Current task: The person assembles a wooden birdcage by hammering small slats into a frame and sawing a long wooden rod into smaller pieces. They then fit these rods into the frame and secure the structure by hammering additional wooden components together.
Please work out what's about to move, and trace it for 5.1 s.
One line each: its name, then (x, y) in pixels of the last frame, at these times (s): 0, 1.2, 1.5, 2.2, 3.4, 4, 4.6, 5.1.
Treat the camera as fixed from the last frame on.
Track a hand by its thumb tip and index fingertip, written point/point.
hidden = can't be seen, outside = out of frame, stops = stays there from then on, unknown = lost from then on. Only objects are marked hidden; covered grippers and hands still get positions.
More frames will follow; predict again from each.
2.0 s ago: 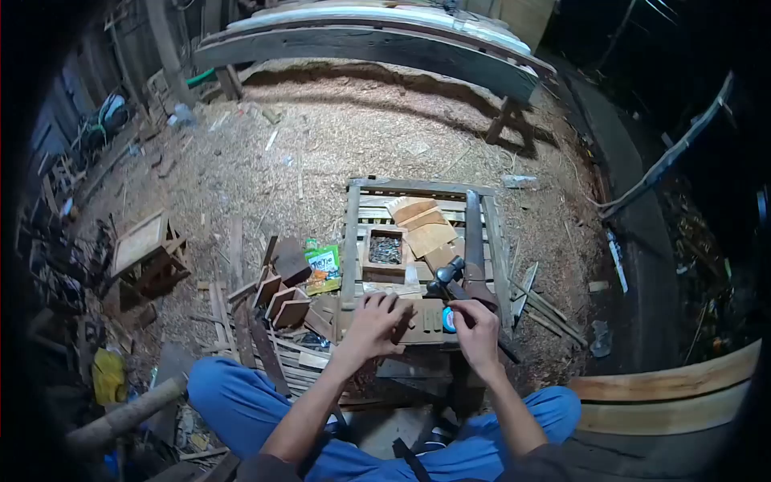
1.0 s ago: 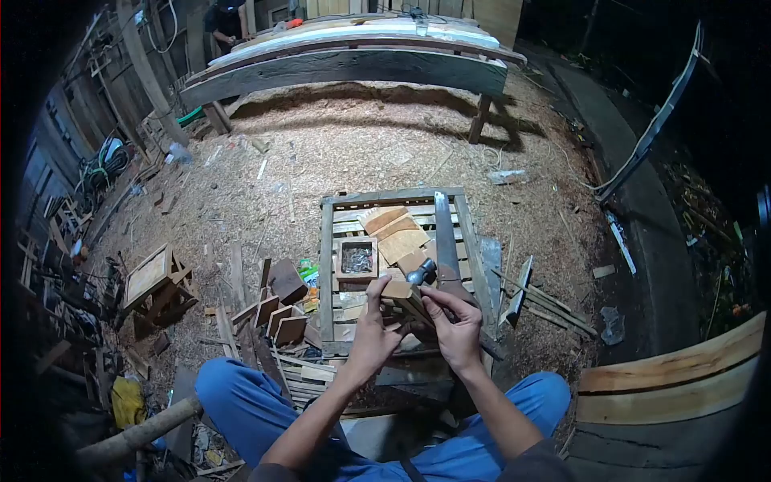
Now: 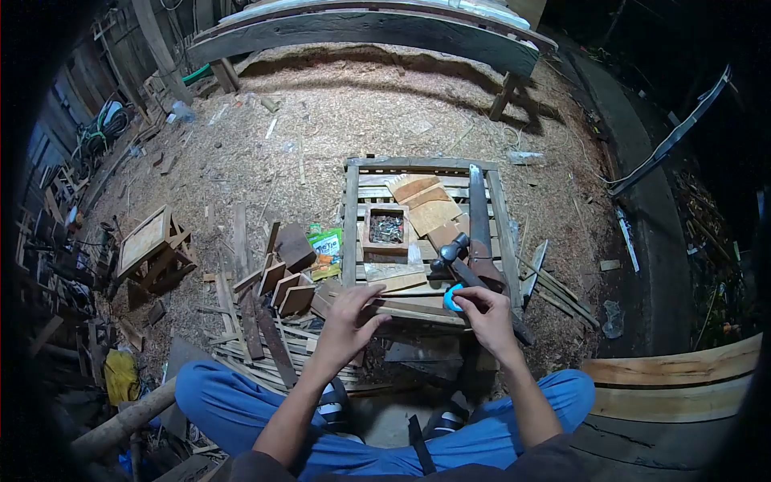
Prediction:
wooden plaque with raised stick letters: (413, 317) (469, 307) (449, 307) (424, 311) (435, 324) stops
left hand: (386, 316)/(384, 297) (443, 322)/(472, 288) (432, 320)/(424, 279) (421, 306)/(419, 280) (426, 316)/(429, 292) (422, 320)/(437, 294) (433, 312)/(440, 299) (432, 310)/(434, 296)
right hand: (458, 298)/(455, 292) (497, 297)/(492, 292) (474, 293)/(471, 283) (437, 290)/(432, 282) (437, 309)/(441, 295) (436, 310)/(449, 295) (442, 315)/(458, 288) (442, 320)/(473, 273)

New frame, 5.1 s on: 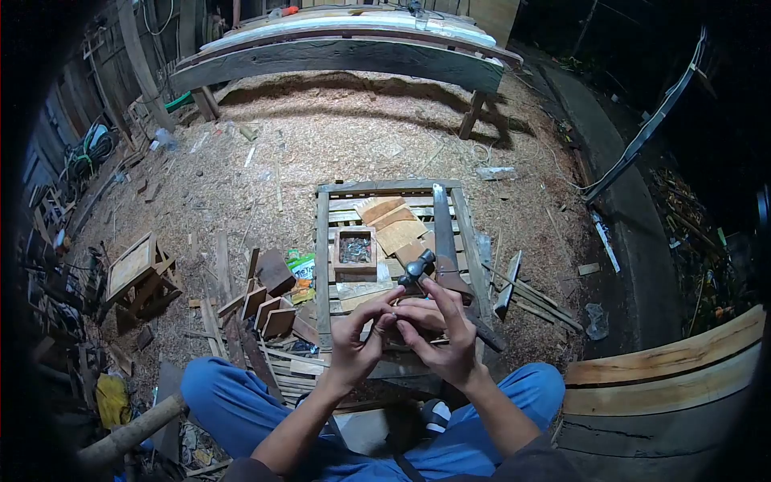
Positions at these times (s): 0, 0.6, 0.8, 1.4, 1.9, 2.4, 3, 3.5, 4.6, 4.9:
wooden plaque with raised stick letters: (393, 334) (412, 322) (416, 320) (413, 319) (414, 321) (413, 327) (411, 332) stops
ball-peen hammer: (441, 296) (441, 296) (440, 296) (473, 260) (461, 278) (460, 302) (457, 314) (460, 315) (448, 320) (448, 319)
right hand: (400, 328)/(422, 281) (453, 304)/(459, 282) (444, 315)/(451, 288) (467, 297)/(476, 271) (463, 296)/(468, 264) (455, 315)/(461, 278) (452, 324)/(457, 288) (450, 330)/(458, 294) (444, 335)/(452, 303) (445, 335)/(453, 302)

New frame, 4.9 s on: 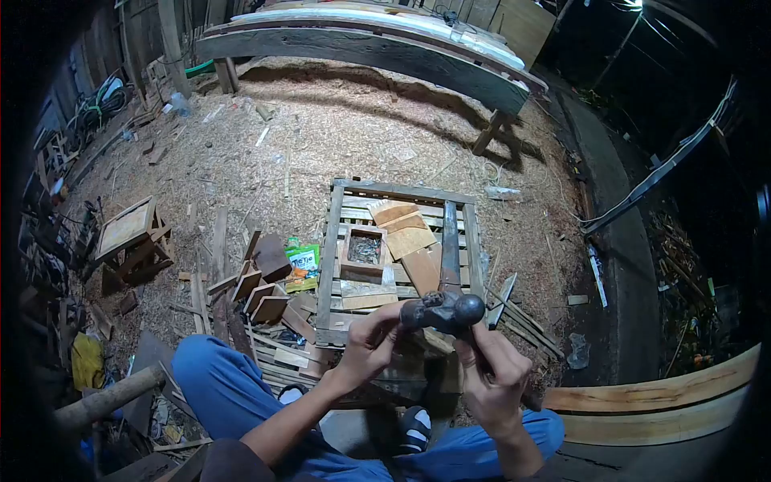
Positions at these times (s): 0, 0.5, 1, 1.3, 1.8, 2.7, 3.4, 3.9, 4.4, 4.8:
wooden plaque with raised stick letters: (422, 342) (421, 335) (410, 337) (414, 344) (407, 347) (402, 337) (376, 337) (358, 339) (358, 331) (355, 321)
ball-peen hammer: (465, 333) (464, 313) (443, 307) (436, 323) (433, 327) (426, 320) (428, 316) (448, 311) (455, 320) (442, 318)
left hand: (405, 329)/(413, 314) (411, 329)/(413, 315) (401, 325)/(396, 314) (403, 341)/(398, 332) (399, 345)/(394, 337) (418, 370)/(389, 306) (380, 368)/(380, 320) (360, 348)/(360, 321) (364, 344)/(361, 316) (365, 336)/(358, 310)
right hand: (458, 347)/(471, 317) (456, 326)/(476, 295) (421, 334)/(455, 292) (422, 349)/(443, 307) (420, 355)/(440, 315) (428, 337)/(436, 308) (415, 338)/(447, 297) (437, 322)/(460, 287) (440, 328)/(455, 306) (423, 326)/(456, 260)

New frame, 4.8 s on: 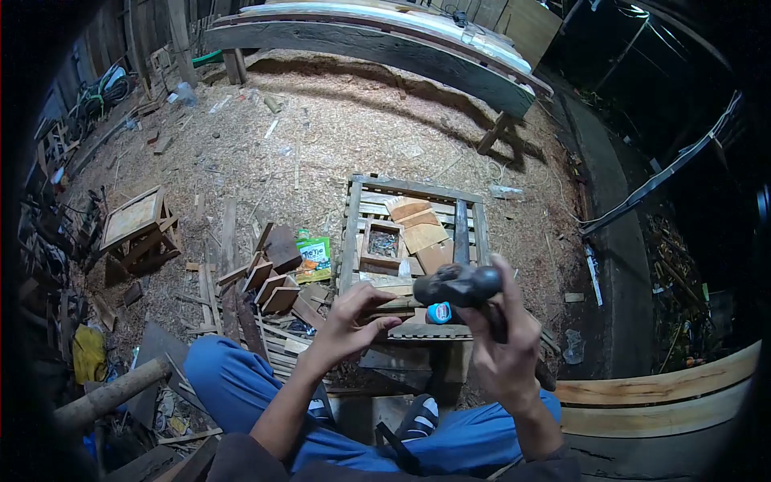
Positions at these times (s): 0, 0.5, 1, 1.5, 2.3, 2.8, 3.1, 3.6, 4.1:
ball-peen hammer: (477, 304) (456, 317) (477, 323) (474, 324) (456, 331) (482, 339) (485, 336) (463, 333) (469, 347)
left hand: (396, 323)/(390, 299) (396, 324)/(389, 300) (394, 323)/(390, 301) (394, 329)/(393, 308) (394, 327)/(386, 308) (393, 333)/(378, 316) (390, 335)/(376, 316) (389, 337)/(376, 318) (387, 341)/(372, 323)
right hand: (459, 311)/(490, 256) (442, 318)/(464, 269) (451, 322)/(491, 276) (454, 324)/(494, 279) (437, 333)/(465, 286) (458, 338)/(496, 302) (464, 335)/(515, 296) (445, 329)/(476, 282) (447, 347)/(488, 311)

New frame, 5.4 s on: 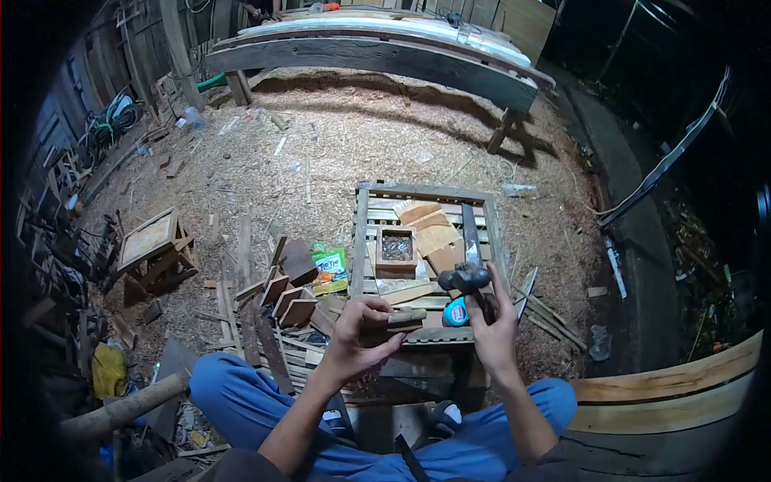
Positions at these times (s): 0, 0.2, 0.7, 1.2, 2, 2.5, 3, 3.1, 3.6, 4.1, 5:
wooden plaque with raised stick letters: (393, 324) (394, 321) (412, 312) (450, 324) (414, 307) (384, 306) (395, 310) (396, 311) (402, 313) stops
left hand: (399, 340)/(381, 320) (402, 337)/(386, 310) (413, 326)/(401, 280) (445, 364)/(444, 287) (424, 326)/(451, 285) (401, 327)/(419, 284) (401, 343)/(423, 289) (401, 342)/(423, 289) (393, 341)/(397, 285) (393, 339)/(395, 285) (402, 339)/(395, 285)
right hand: (466, 300)/(489, 263) (467, 298)/(482, 262) (453, 293)/(455, 269) (457, 329)/(462, 295) (467, 318)/(472, 292) (437, 303)/(443, 296) (438, 305)/(443, 303) (440, 303)/(443, 303) (443, 306)/(447, 303) (423, 336)/(435, 288) (421, 338)/(420, 288)

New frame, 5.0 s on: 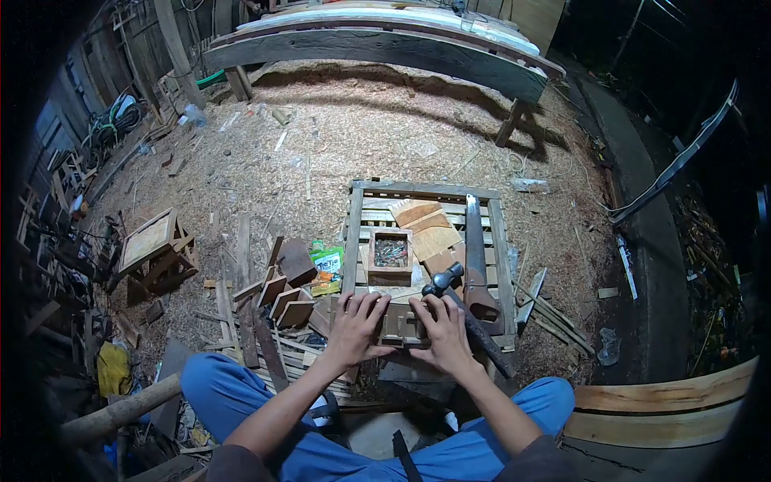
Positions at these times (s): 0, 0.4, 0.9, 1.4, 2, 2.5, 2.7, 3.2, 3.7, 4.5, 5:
wooden plaque with raised stick letters: (396, 323) (398, 322) (397, 325) (394, 327) (400, 317) (411, 311) (415, 305) (436, 306) (416, 313) (405, 323) (419, 316)
left hand: (393, 352)/(386, 296) (395, 351)/(387, 297) (393, 353)/(375, 286) (371, 354)/(348, 286) (367, 340)/(355, 284) (382, 345)/(363, 291) (384, 341)/(368, 290) (420, 357)/(404, 292) (412, 326)/(401, 272) (386, 312)/(388, 293) (396, 316)/(400, 299)
right hand: (414, 351)/(413, 299) (412, 352)/(412, 300) (416, 357)/(430, 294) (425, 363)/(445, 305) (439, 354)/(454, 288) (457, 335)/(479, 281) (455, 329)/(476, 284) (465, 316)/(481, 284) (435, 319)/(434, 299) (406, 332)/(410, 290) (439, 325)/(419, 309)

